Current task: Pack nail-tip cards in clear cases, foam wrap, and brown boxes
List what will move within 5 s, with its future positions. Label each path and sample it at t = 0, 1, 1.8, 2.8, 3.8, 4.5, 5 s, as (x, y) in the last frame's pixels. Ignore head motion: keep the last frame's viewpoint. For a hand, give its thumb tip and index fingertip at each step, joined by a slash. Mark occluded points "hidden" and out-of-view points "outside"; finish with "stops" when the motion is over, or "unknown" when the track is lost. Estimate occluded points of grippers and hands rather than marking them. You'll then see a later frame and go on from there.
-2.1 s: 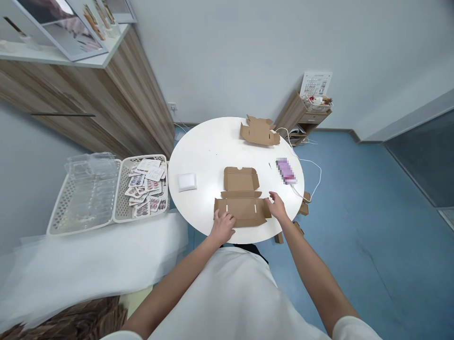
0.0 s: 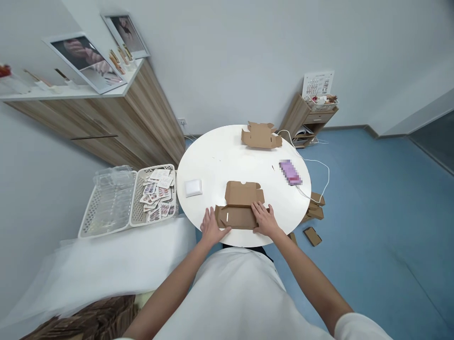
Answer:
brown cardboard mailer box: (241, 208) (236, 210) (235, 211) (238, 209) (237, 206) (239, 205) (252, 194)
left hand: (228, 227)/(213, 207) (220, 221)/(220, 216) (220, 222)/(218, 215) (230, 235)/(223, 207) (226, 224)/(219, 209) (228, 226)/(224, 218) (242, 215)/(235, 205)
right hand: (254, 231)/(251, 205) (246, 236)/(243, 209) (247, 239)/(242, 212) (264, 221)/(261, 215) (256, 220)/(255, 218) (256, 222)/(256, 215) (268, 212)/(267, 205)

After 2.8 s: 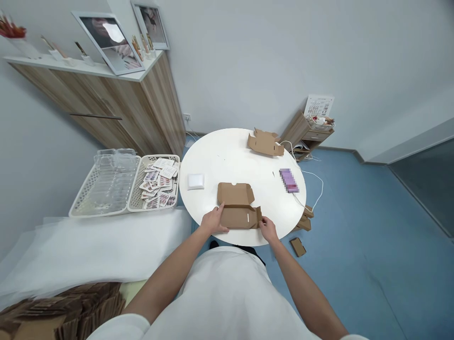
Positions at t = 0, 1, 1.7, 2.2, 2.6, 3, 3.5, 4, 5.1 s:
brown cardboard mailer box: (238, 208) (237, 205) (240, 203) (253, 195) (252, 194) stops
white foam-wrapped packet: (196, 180) (196, 180) (196, 180) (196, 180) (196, 180) (196, 180) (196, 180) (195, 180) (242, 191)
left hand: (228, 232)/(224, 204) (226, 220)/(220, 205) (227, 223)/(223, 215) (241, 214)/(235, 204) (243, 217)/(234, 205) (240, 221)/(230, 208) (199, 195)/(189, 189) (193, 188)/(189, 182) (235, 205)/(234, 192)
right hand: (261, 222)/(259, 216) (254, 221)/(253, 219) (255, 222)/(255, 216) (267, 214)/(265, 208) (267, 213)/(265, 206) (271, 213)/(273, 206) (227, 199)/(225, 195) (200, 185)/(203, 180) (250, 204)/(248, 195)

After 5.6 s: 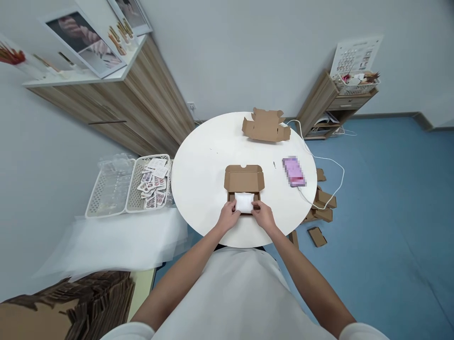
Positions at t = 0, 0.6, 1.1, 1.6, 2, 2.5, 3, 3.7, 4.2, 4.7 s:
brown cardboard mailer box: (244, 186) (244, 186) (244, 189) (241, 186) (237, 201) (240, 207) (236, 210) (234, 206) stops
left hand: (237, 212)/(241, 205) (237, 212)/(240, 207) (222, 180)/(227, 184) (217, 180)/(227, 182) (207, 192)/(224, 193) (224, 213)/(221, 207) (224, 226)/(225, 210) (218, 208)/(220, 198) stops
right hand: (254, 211)/(251, 204) (255, 210)/(251, 207) (267, 177)/(260, 183) (261, 180)/(257, 176) (264, 197)/(256, 193) (255, 214)/(259, 206) (248, 228)/(253, 213) (251, 206)/(248, 208) (252, 206)/(250, 197) (251, 208)/(251, 198)

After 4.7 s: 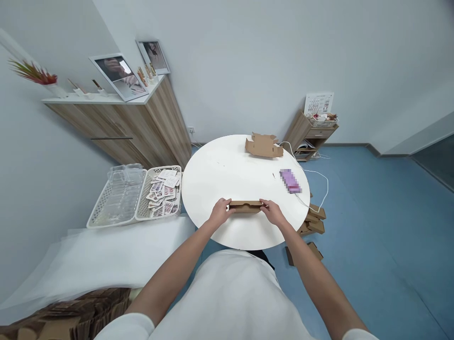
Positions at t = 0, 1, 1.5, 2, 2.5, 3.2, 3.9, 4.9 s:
brown cardboard mailer box: (245, 207) (246, 209) (249, 219) (250, 225) (282, 236) (323, 271) stops
left hand: (234, 209)/(233, 203) (234, 219)/(234, 213) (237, 225)/(233, 217) (237, 224)/(234, 215) (305, 229)/(299, 213) (343, 233)/(337, 222) (288, 225)/(281, 220) (202, 249)/(197, 244)
right hand: (261, 208)/(259, 200) (262, 216)/(262, 211) (263, 223)/(265, 220) (262, 225)/(264, 219) (326, 237)/(332, 233) (359, 242)/(364, 238) (312, 220)/(307, 216) (224, 224)/(223, 225)

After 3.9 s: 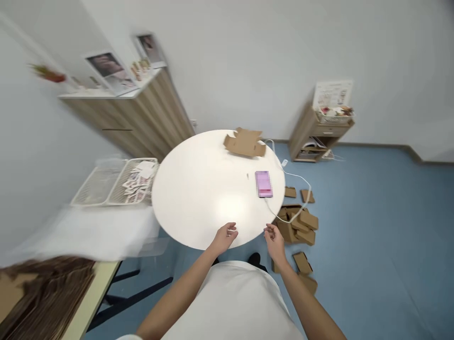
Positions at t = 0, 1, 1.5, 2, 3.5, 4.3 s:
nail-tip card: hidden hidden hidden (140, 176) (139, 208) (183, 217)
left hand: (237, 233)/(236, 225) (142, 242)/(144, 236) (132, 211)/(136, 207) (139, 181)/(142, 177) (132, 208)/(142, 207) (174, 218)/(178, 215)
right hand: (266, 231)/(266, 226) (168, 222)/(171, 222) (144, 204)/(148, 204) (143, 179)/(143, 174) (142, 207)/(149, 200) (191, 216)/(201, 206)

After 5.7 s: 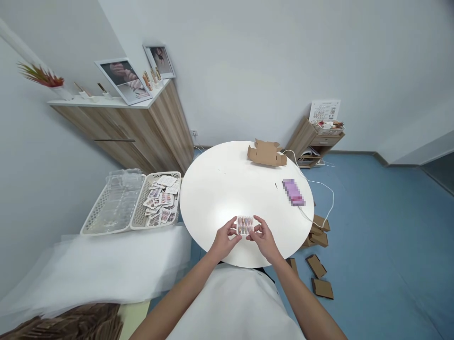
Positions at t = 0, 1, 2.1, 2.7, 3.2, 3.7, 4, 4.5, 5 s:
nail-tip card: (245, 226) (209, 223) (198, 208) stops
left hand: (241, 237)/(237, 218) (203, 231)/(203, 218) (194, 218)/(192, 207) (194, 237)/(191, 227) (192, 260)/(190, 253) (152, 255)/(149, 248) (114, 239)/(114, 229) (110, 235)/(116, 223) (113, 227)/(116, 222)
right hand: (252, 231)/(254, 217) (215, 229)/(212, 217) (202, 219)/(206, 206) (213, 227)/(216, 217) (212, 240)/(211, 236) (169, 240)/(170, 238) (132, 235)/(128, 226) (121, 234)/(112, 227) (123, 233)/(112, 223)

